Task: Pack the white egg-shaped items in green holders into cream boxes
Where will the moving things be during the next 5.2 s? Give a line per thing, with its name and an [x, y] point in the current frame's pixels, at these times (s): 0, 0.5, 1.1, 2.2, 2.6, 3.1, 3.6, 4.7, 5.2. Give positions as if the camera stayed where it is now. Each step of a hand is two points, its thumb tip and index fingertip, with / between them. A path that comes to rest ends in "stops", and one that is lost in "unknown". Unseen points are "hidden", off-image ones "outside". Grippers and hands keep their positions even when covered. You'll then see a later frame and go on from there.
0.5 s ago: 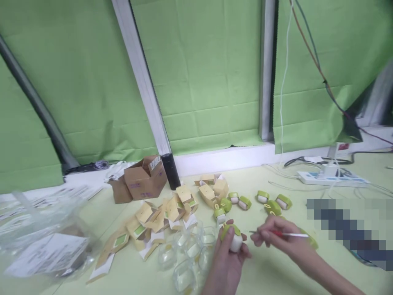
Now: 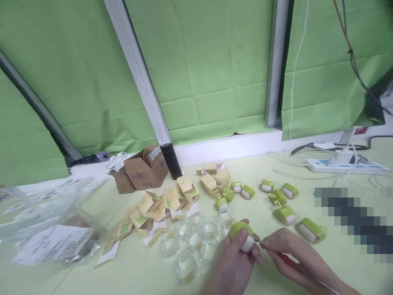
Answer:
thin red-handled metal tool: [289, 261] [268, 247] hidden [261, 234] [275, 226] [270, 225] [263, 223] [260, 229] [266, 220]
green plastic holder: [240, 231] [246, 238] [196, 240] [233, 215] [257, 214] [256, 217] [235, 219] [235, 238] [252, 214]
white egg-shaped item: [247, 243] [252, 251] hidden [203, 238] [218, 221] [234, 250] [231, 256] stops
small yellow loop: hidden hidden [193, 229] [240, 213] hidden hidden hidden [246, 238] [240, 247]
left hand: [243, 227]/[247, 223] [255, 237]/[254, 238] [213, 248]/[199, 228] [204, 234]/[205, 225] [220, 223]/[217, 213] [236, 265]/[235, 247] [236, 225]/[233, 215] [246, 242]/[241, 232] unknown
right hand: [270, 253]/[261, 253] [271, 262]/[252, 243] [336, 202]/[345, 212] [236, 223]/[232, 205] [253, 206]/[246, 196] [257, 221]/[261, 220] [245, 224]/[245, 226] [241, 260]/[232, 225] [254, 219]/[246, 210]

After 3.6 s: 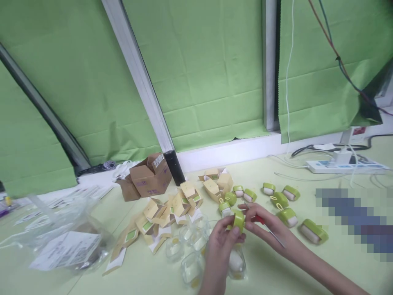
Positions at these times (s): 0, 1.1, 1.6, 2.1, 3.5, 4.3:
thin red-handled metal tool: [263, 223] [258, 231] [268, 224] [295, 214] hidden outside
green plastic holder: [238, 221] [239, 239] [255, 216] [257, 220] stops
green plastic holder: [287, 216] [287, 216] [287, 216] [278, 211] outside [250, 275]
white egg-shaped item: [292, 221] [292, 221] [292, 221] hidden outside outside
small yellow loop: hidden [248, 238] [243, 248] [239, 257] stops
small yellow loop: [279, 206] [279, 206] hidden hidden [256, 280] hidden
left hand: [238, 227]/[235, 218] [247, 242]/[243, 233] unknown
right hand: [246, 225]/[247, 228] [244, 259]/[233, 226] [256, 221]/[249, 212] [279, 215]/[287, 218] outside outside/[269, 291]

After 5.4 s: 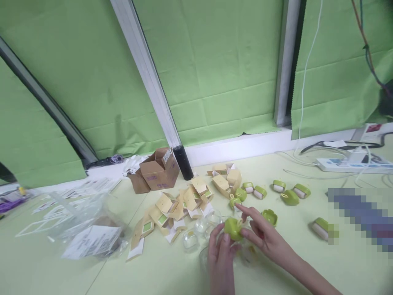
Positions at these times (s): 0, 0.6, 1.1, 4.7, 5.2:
thin red-handled metal tool: [260, 232] [266, 239] [266, 246] hidden hidden
green plastic holder: [233, 229] [238, 242] [242, 255] [286, 214] [286, 214]
green plastic holder: [323, 229] [323, 229] [323, 229] hidden [261, 271]
white egg-shaped item: [320, 231] [320, 231] [320, 231] hidden [267, 286]
small yellow loop: [239, 223] hidden hidden [231, 241] [231, 241]
left hand: [226, 232]/[226, 225] [241, 245]/[238, 239] [244, 257]/[240, 260] unknown
right hand: [240, 229]/[232, 211] [242, 233]/[246, 239] [245, 246]/[238, 241] unknown

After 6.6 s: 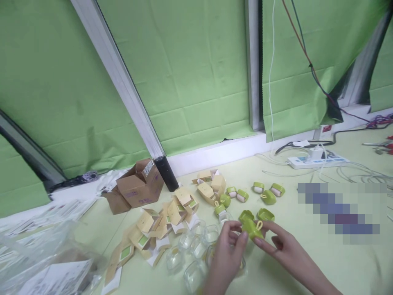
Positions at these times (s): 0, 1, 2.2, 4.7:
thin red-handled metal tool: [276, 241] [271, 251] hidden outside
green plastic holder: [252, 229] [244, 247] [281, 239] [281, 239]
green plastic holder: [268, 197] [268, 197] [267, 197] [243, 284]
small yellow loop: [259, 225] hidden [230, 234] [230, 234]
small yellow loop: [263, 197] [263, 197] hidden [234, 269]
left hand: [245, 233]/[244, 229] [247, 248]/[248, 243] [226, 230]/[227, 222] outside/[240, 250]
right hand: [254, 238]/[254, 229] [249, 237]/[247, 245] [269, 201]/[266, 193] outside

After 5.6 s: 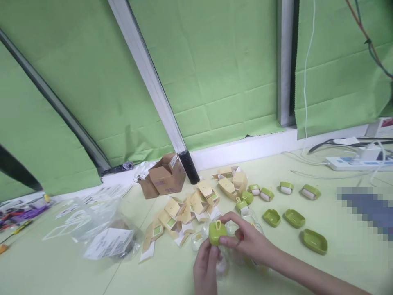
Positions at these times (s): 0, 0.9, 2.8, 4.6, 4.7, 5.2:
green plastic holder: [217, 233] [224, 255] [299, 199] stops
green plastic holder: [310, 192] [310, 192] [279, 216] [262, 272] [264, 265] [265, 191]
white egg-shaped item: [308, 194] [308, 194] [280, 223] [269, 288] [269, 282] [247, 210]
small yellow loop: [218, 225] [229, 249] [212, 248] stops
small yellow loop: hidden hidden [265, 216] [253, 255] [255, 249] [270, 190]
left hand: [217, 245]/[216, 239] [224, 257]/[225, 253] [261, 237]/[244, 226] [286, 280]/[263, 248] [291, 280]/[256, 240] [256, 218]/[252, 206]
right hand: [221, 242]/[219, 229] [232, 250]/[232, 254] [278, 220]/[273, 211] unknown

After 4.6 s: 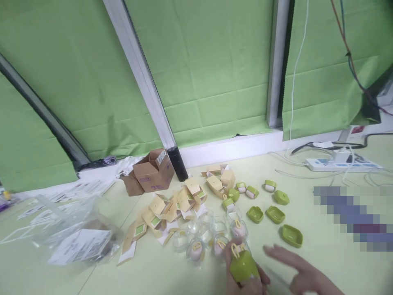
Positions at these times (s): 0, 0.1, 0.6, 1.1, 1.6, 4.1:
green plastic holder: [244, 267] [245, 260] [251, 189] [244, 208] [243, 204] [308, 228]
white egg-shaped item: [249, 282] [250, 277] [233, 208] hidden hidden [235, 214]
small yellow loop: [236, 251] [238, 245] [255, 188] hidden hidden [233, 209]
left hand: [265, 276]/[246, 245] [269, 275]/[239, 237] [241, 215]/[238, 204] [248, 207]/[249, 211] [249, 205]/[247, 207] unknown

